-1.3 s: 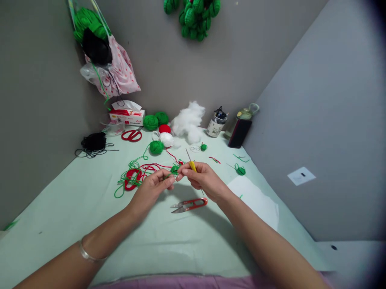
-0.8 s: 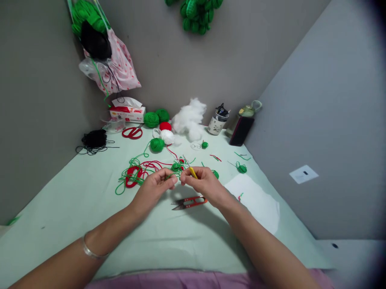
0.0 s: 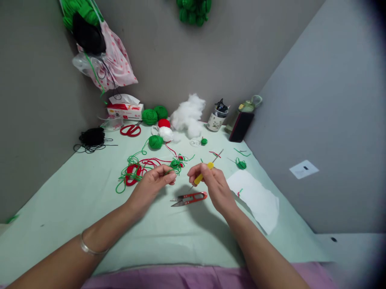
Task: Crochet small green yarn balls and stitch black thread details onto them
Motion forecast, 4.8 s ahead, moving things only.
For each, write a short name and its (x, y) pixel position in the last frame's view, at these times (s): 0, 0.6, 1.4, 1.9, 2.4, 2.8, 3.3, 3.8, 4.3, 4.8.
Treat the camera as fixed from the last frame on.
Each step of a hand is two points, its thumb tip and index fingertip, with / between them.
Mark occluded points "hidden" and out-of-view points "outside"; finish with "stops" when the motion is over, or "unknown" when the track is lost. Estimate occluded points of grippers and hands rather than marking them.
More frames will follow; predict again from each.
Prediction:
yellow-handled crochet hook: (203, 173) (198, 177) (254, 162) (223, 175) (218, 182) (217, 183) (213, 184) (214, 182) stops
green yarn strand with small crochet piece: (180, 175) (180, 174) (229, 153) (199, 171) (194, 177) (192, 178) (190, 178) (189, 180) (191, 179) (185, 179)
left hand: (177, 172)/(174, 177) (176, 169)/(176, 182) (148, 144)/(148, 147) (182, 166)/(187, 156) (170, 173)/(170, 171) (181, 160)/(193, 157) (189, 177)/(193, 170) (189, 175)/(190, 167) (191, 179)/(190, 168) (185, 175)/(185, 165)
right hand: (199, 163)/(187, 177) (186, 178)/(185, 181) (238, 160)/(238, 164) (202, 175)/(202, 178) (196, 183)/(196, 186) (194, 184)/(194, 187) (192, 181)/(193, 186) (193, 179)/(194, 184) (192, 178)/(195, 184) (225, 163)/(204, 179)

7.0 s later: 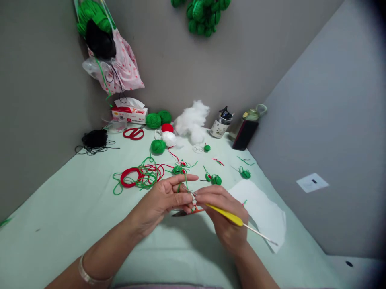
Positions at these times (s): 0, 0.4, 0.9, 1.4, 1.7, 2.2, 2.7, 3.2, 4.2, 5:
yellow-handled crochet hook: (226, 214) (222, 214) (224, 212) (224, 192) (239, 214) (231, 228) (246, 234) (226, 263) outside (247, 227)
green yarn strand with small crochet piece: (192, 197) (193, 203) (194, 205) (196, 204) (200, 203) (197, 212) (194, 212) (196, 218) (196, 226) (196, 226)
left hand: (199, 196)/(199, 179) (198, 203)/(198, 188) (198, 204)/(198, 191) (200, 204)/(202, 192) (203, 205)/(203, 189) (199, 211)/(197, 192) (196, 213)/(198, 198) (200, 219)/(199, 198) (201, 222)/(200, 204) (198, 220)/(198, 203)
right hand: (203, 202)/(193, 199) (201, 207)/(193, 206) (203, 207)/(196, 208) (211, 196)/(206, 198) (214, 206)/(208, 203) (205, 216)/(198, 213) (216, 220)/(211, 217) (208, 229)/(200, 220) (201, 243)/(192, 237) (224, 227)/(214, 226)

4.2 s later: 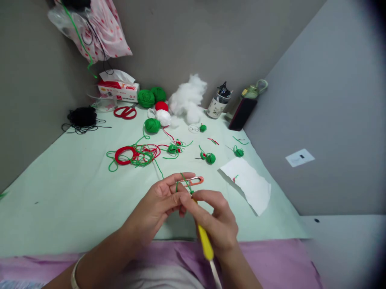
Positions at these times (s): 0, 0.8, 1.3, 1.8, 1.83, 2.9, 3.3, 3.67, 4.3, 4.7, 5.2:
yellow-handled crochet hook: (204, 239) (237, 190) (236, 196) (237, 222) (239, 223) (211, 233) (237, 191) (233, 189) (227, 190) (230, 185) (229, 236)
left hand: (194, 188)/(194, 175) (192, 187)/(192, 174) (195, 192)/(192, 177) (192, 190)/(189, 173) (192, 190)/(189, 173) (196, 196)/(194, 178) (187, 189)/(191, 181) (193, 191)/(197, 183) (192, 191)/(195, 185) (191, 191)/(193, 187) (194, 192)/(192, 184)
right hand: (194, 206)/(185, 199) (216, 191)/(206, 190) (212, 192)/(204, 190) (208, 209)/(201, 201) (209, 210)/(202, 202) (193, 203)/(187, 194) (221, 189)/(214, 188) (212, 190)/(204, 191) (209, 189)/(200, 188) (214, 187)/(205, 190) (200, 208)/(193, 201)

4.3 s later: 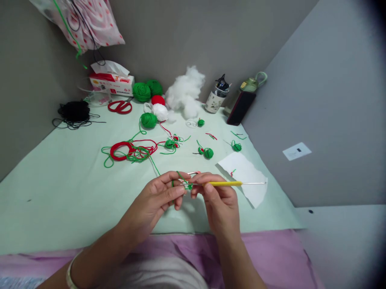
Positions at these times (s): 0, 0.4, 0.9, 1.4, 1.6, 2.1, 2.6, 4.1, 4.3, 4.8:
yellow-handled crochet hook: (224, 184) (227, 179) (225, 229) (223, 192) (223, 187) (218, 192) (216, 191) (214, 187) (216, 188) (216, 192)
left hand: (189, 186)/(192, 179) (187, 185)/(190, 182) (190, 186)/(189, 179) (193, 191)/(191, 181) (192, 190)/(192, 182) (196, 194)/(193, 181) (193, 191)/(192, 179) (195, 194)/(188, 173) (194, 191)/(189, 173) (194, 190)/(191, 172)
right hand: (206, 183)/(197, 183) (210, 181)/(201, 184) (197, 202)/(189, 196) (202, 187)/(195, 185) (203, 185)/(196, 184) (196, 186)/(192, 184) stops

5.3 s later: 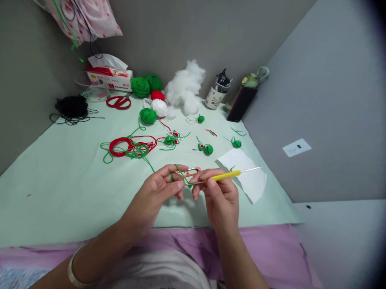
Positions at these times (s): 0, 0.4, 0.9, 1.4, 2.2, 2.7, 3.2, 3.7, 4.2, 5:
yellow-handled crochet hook: (224, 176) (203, 227) (224, 185) (217, 205) (224, 183) (200, 222) (206, 219) (223, 180) (232, 199) (210, 225)
left hand: (187, 178)/(189, 169) (193, 181)/(192, 172) (193, 184)/(192, 170) (192, 180)/(192, 167) (190, 183)/(191, 172) (189, 181)/(189, 168) (192, 183)/(191, 166) (187, 181)/(192, 170) (189, 182)/(190, 170) (186, 181)/(189, 171)
right hand: (208, 178)/(200, 180) (191, 197)/(183, 191) (204, 180)/(198, 179) (194, 190)/(190, 182) (204, 181)/(199, 179) (192, 197)/(183, 190) (192, 192)/(185, 184) (208, 181)/(201, 181) (205, 193)/(196, 187) (190, 200)/(179, 191)

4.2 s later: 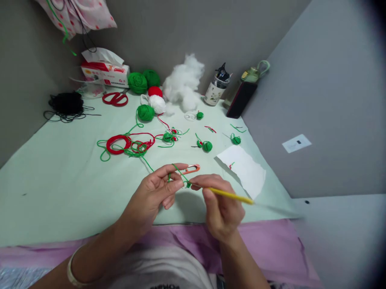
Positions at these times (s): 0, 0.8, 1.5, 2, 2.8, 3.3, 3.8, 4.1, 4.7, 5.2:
yellow-handled crochet hook: (231, 196) (208, 222) (217, 215) (211, 210) (184, 199) (198, 183) (185, 223) (190, 230) (197, 231) (201, 244)
green yarn strand with small crochet piece: (188, 184) (184, 182) (184, 183) (182, 181) (162, 169) (165, 173) (165, 178) (166, 182) (169, 185) (175, 193)
left hand: (187, 179)/(188, 167) (184, 178)/(188, 168) (182, 179)/(185, 166) (175, 177)/(180, 160) (165, 173)/(170, 164) (165, 172)/(164, 160) (164, 176)/(166, 156) (167, 184)/(184, 173) (167, 186)/(180, 174) (181, 195)/(178, 185)
right hand: (203, 190)/(195, 184) (188, 197)/(177, 189) (195, 197)/(183, 193) (192, 193)/(181, 190) (176, 179)/(158, 179) (175, 177)/(164, 178) (176, 199)/(159, 191) (177, 206)/(162, 203) (183, 205)/(167, 199) (183, 211)/(168, 205)

